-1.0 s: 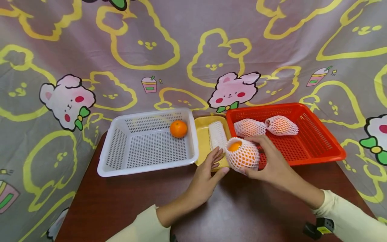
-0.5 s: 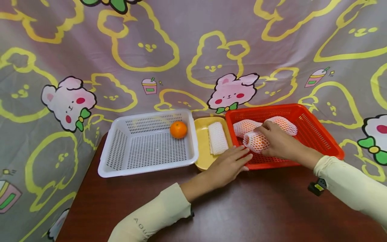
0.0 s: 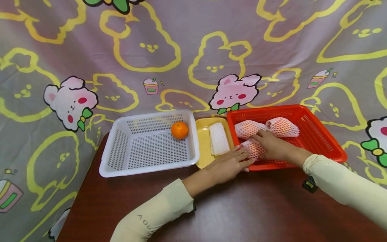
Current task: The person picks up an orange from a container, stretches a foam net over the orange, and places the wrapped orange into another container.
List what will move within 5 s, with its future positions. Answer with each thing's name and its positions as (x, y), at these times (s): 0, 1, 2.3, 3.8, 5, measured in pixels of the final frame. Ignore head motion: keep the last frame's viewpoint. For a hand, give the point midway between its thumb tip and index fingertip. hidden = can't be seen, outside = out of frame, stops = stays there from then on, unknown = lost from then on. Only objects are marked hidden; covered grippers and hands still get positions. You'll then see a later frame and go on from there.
left hand: (250, 166) (251, 165) (250, 165) (190, 126) (174, 129)
right hand: (253, 149) (253, 148) (254, 148) (207, 128) (179, 128)

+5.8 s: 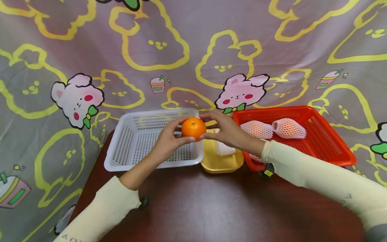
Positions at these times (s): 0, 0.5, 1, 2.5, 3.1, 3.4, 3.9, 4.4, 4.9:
orange: (193, 129) (223, 172) (225, 192) stops
white foam net sleeve: (224, 143) (224, 143) (224, 143) (224, 143) (224, 141) (223, 140) (220, 137) (227, 155) (235, 173)
left hand: (192, 128) (223, 171) (224, 192) (225, 191) (225, 192) (225, 192) (225, 186) (218, 158) (225, 170)
right hand: (198, 128) (231, 172) (232, 194) (222, 141) (224, 136) (224, 132) (222, 133) (227, 155) (233, 176)

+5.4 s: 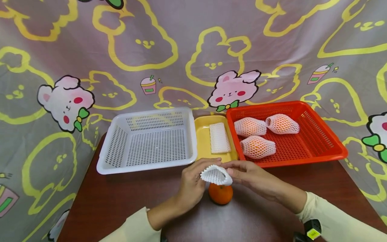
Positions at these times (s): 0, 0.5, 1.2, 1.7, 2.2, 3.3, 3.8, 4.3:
white foam net sleeve: (216, 175) (217, 177) (218, 177) (219, 169) (220, 186) stops
left hand: (217, 168) (215, 166) (216, 173) (206, 160) (208, 173) (207, 180) (206, 179) (209, 177)
right hand: (224, 168) (220, 173) (222, 171) (230, 163) (228, 174) (232, 179) (230, 173) (228, 172)

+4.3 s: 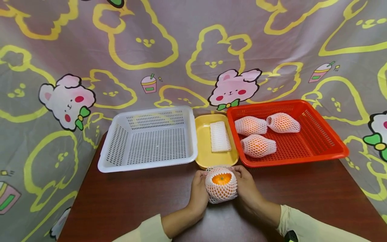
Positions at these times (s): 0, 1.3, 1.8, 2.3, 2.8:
orange: (221, 184) (221, 166) (223, 169) (247, 162) (293, 136)
white foam net sleeve: (221, 185) (221, 169) (224, 172) (247, 163) (292, 136)
left hand: (209, 175) (211, 159) (217, 167) (230, 163) (256, 165)
right hand: (229, 171) (226, 163) (225, 167) (248, 161) (293, 138)

